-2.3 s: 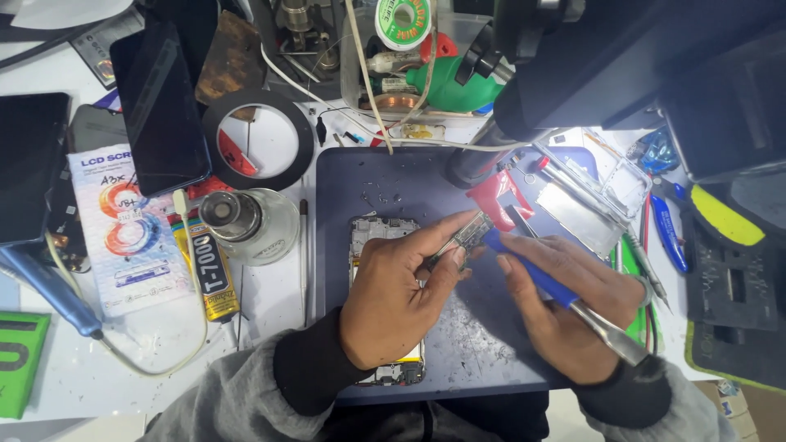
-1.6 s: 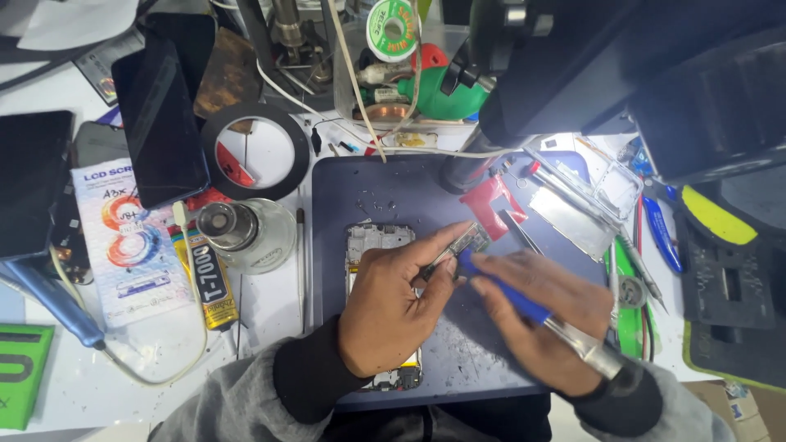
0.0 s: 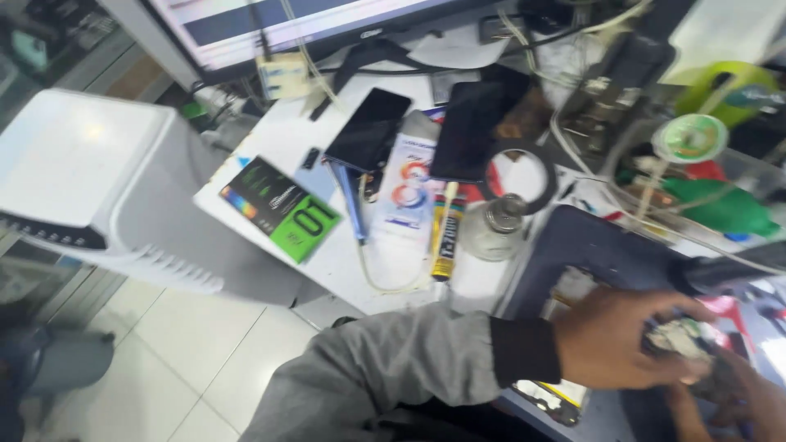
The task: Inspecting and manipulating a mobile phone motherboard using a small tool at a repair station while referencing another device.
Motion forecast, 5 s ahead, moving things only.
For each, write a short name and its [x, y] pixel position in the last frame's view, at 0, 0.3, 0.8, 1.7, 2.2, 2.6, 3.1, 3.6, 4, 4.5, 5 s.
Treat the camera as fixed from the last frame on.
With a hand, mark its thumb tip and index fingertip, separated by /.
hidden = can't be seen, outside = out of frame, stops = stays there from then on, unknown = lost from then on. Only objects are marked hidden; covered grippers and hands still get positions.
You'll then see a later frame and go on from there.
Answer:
phone motherboard: [679, 338] [702, 372] [704, 376] [719, 381] [714, 373] [708, 383] stops
left hand: [698, 371]/[714, 321] [690, 392]/[715, 337] [687, 395]/[710, 342] [707, 404]/[739, 356] [716, 391]/[741, 352] [714, 408]/[732, 364] [714, 407]/[732, 368] [714, 414]/[732, 373] [713, 403]/[725, 365] [712, 394]/[731, 358] [715, 399]/[736, 359]
right hand: [704, 375]/[711, 342] [718, 401]/[746, 355] [704, 400]/[750, 372] [705, 406]/[758, 373] [718, 402]/[760, 401] [711, 406]/[745, 441] [713, 405]/outside [716, 402]/outside [715, 404]/outside [696, 413]/[728, 410] [716, 410]/[712, 402]

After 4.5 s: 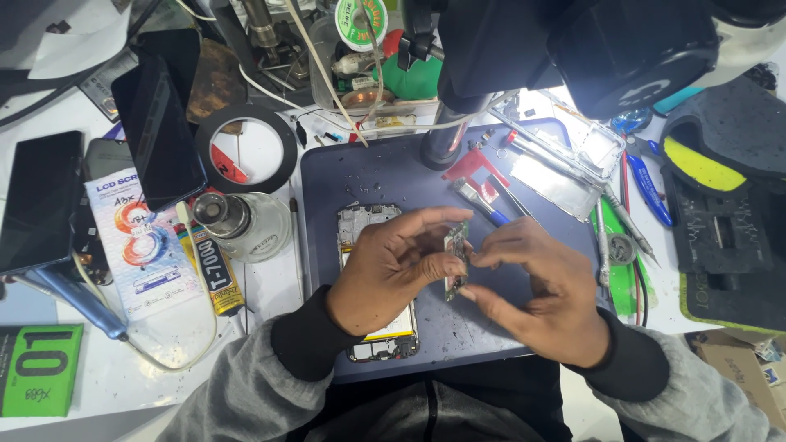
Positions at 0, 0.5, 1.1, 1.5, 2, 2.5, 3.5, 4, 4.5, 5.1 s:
phone motherboard: [456, 258] [458, 257] [442, 241] [454, 248] [445, 233] [453, 242] [460, 257] [460, 253] [459, 242] [470, 235]
left hand: [464, 264]/[470, 218] [465, 270]/[476, 214] [438, 250]/[455, 192] [457, 270]/[468, 208] [453, 262]/[451, 201] [462, 274]/[461, 214] [468, 281]/[469, 223] [464, 281]/[466, 216] [454, 261]/[447, 206] [464, 251]/[458, 211]
right hand: [463, 289]/[479, 271] [469, 280]/[469, 270] [489, 262]/[489, 262] [470, 273]/[468, 265] [453, 300]/[453, 301] [472, 272]/[468, 262] [479, 289]/[473, 286] [497, 254]/[496, 252] [508, 264]/[504, 236] [482, 251]/[491, 222]

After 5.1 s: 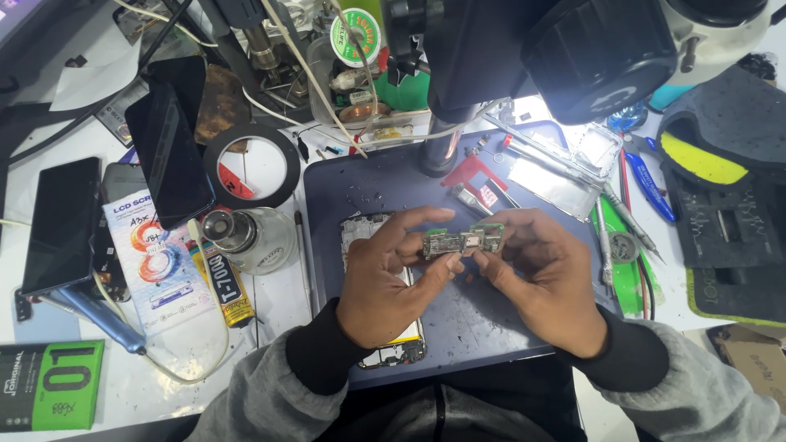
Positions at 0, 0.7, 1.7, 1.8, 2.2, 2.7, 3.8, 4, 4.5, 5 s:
phone motherboard: [463, 242] [469, 250] [469, 252] [469, 255] [458, 253] [433, 238] [457, 248] [460, 250] [467, 239] [444, 256]
left hand: [458, 258]/[450, 219] [465, 258]/[468, 231] [459, 286]/[469, 238] [459, 283]/[469, 239] [451, 271]/[458, 246] [441, 253]/[448, 250] [451, 274]/[454, 236] [450, 279]/[455, 233] [444, 269]/[443, 215] [452, 262]/[432, 204]
right hand: [476, 257]/[483, 228] [490, 244]/[497, 231] [489, 240]/[492, 236] [488, 242]/[490, 240] [494, 231]/[500, 237] [483, 249]/[493, 264] [471, 253]/[470, 245] [476, 247]/[472, 244] [500, 229]/[480, 223] [464, 271]/[460, 258]

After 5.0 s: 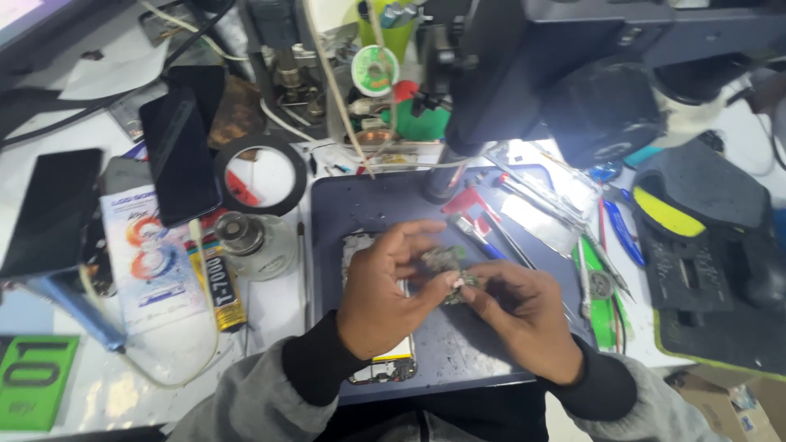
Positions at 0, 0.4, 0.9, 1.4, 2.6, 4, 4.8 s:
phone motherboard: [450, 273] [454, 268] [459, 272] [441, 305] [468, 343] [464, 342] [449, 332]
opened phone chassis with battery: [377, 307] [377, 307] [377, 307] [377, 307] [370, 307] [314, 297] [314, 297]
left hand: [457, 279]/[443, 224] [461, 294]/[457, 233] [470, 308]/[456, 227] [451, 338]/[456, 249] [405, 295]/[344, 233] [475, 379]/[442, 330] [435, 368]/[444, 301]
right hand: [465, 290]/[462, 278] [475, 283]/[473, 268] [519, 280]/[515, 300] [529, 275]/[516, 278] [509, 275]/[503, 279] [477, 280]/[461, 256] [446, 251]/[422, 238]

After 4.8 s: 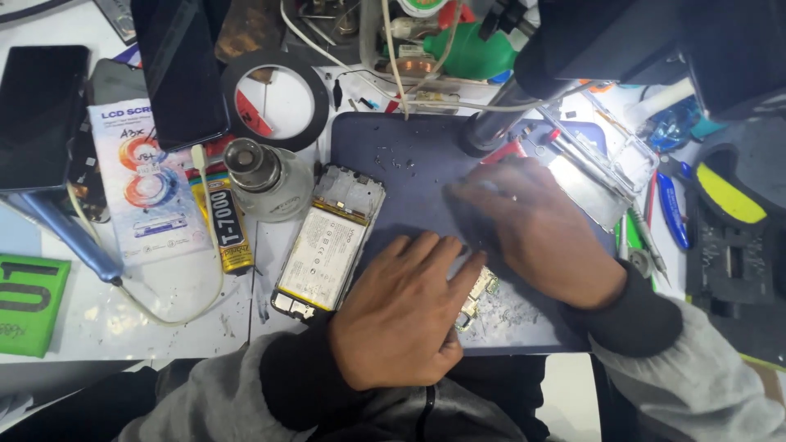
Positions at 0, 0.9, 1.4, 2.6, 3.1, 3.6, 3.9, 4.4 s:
phone motherboard: [474, 295] [487, 269] [486, 261] [480, 273] stops
light blue handheld mini fan: [74, 238] [74, 238] [74, 238] [74, 238] [74, 238] [40, 226] [20, 219] outside
left hand: [457, 332]/[475, 262] [455, 290]/[496, 237] [478, 280]/[494, 239] [493, 303]/[483, 270] [548, 240]/[534, 312] [111, 202]/[29, 222] [52, 242]/[17, 274] outside
right hand: [482, 208]/[456, 190] [506, 291]/[507, 244] [502, 286]/[510, 235] [519, 293]/[529, 284] unknown

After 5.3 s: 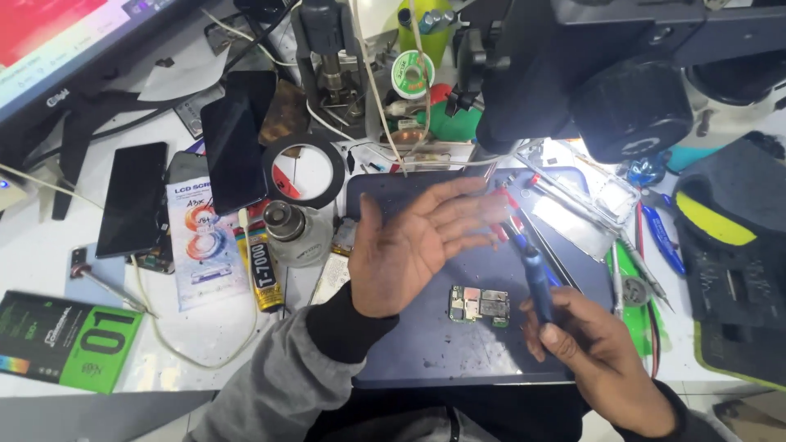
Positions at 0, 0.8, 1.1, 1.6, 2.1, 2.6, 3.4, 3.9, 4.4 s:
light blue handheld mini fan: [536, 276] [515, 268] [504, 264] [510, 265] [509, 265] [507, 267] [515, 263] [509, 264] [516, 264]
left hand: [363, 197]/[483, 183] [390, 325]/[439, 175] [394, 335]/[434, 176] [381, 313]/[425, 171] [406, 345]/[437, 180] [376, 302]/[418, 168] [386, 256]/[443, 161] [362, 227]/[447, 161] [395, 242]/[488, 214]
right hand: [543, 332]/[522, 314] [534, 314]/[529, 265] [525, 315]/[520, 266] [527, 310]/[522, 261] [527, 312]/[523, 263] [523, 312]/[522, 264] [529, 305]/[526, 257] [523, 306]/[521, 259] [530, 308]/[527, 260]

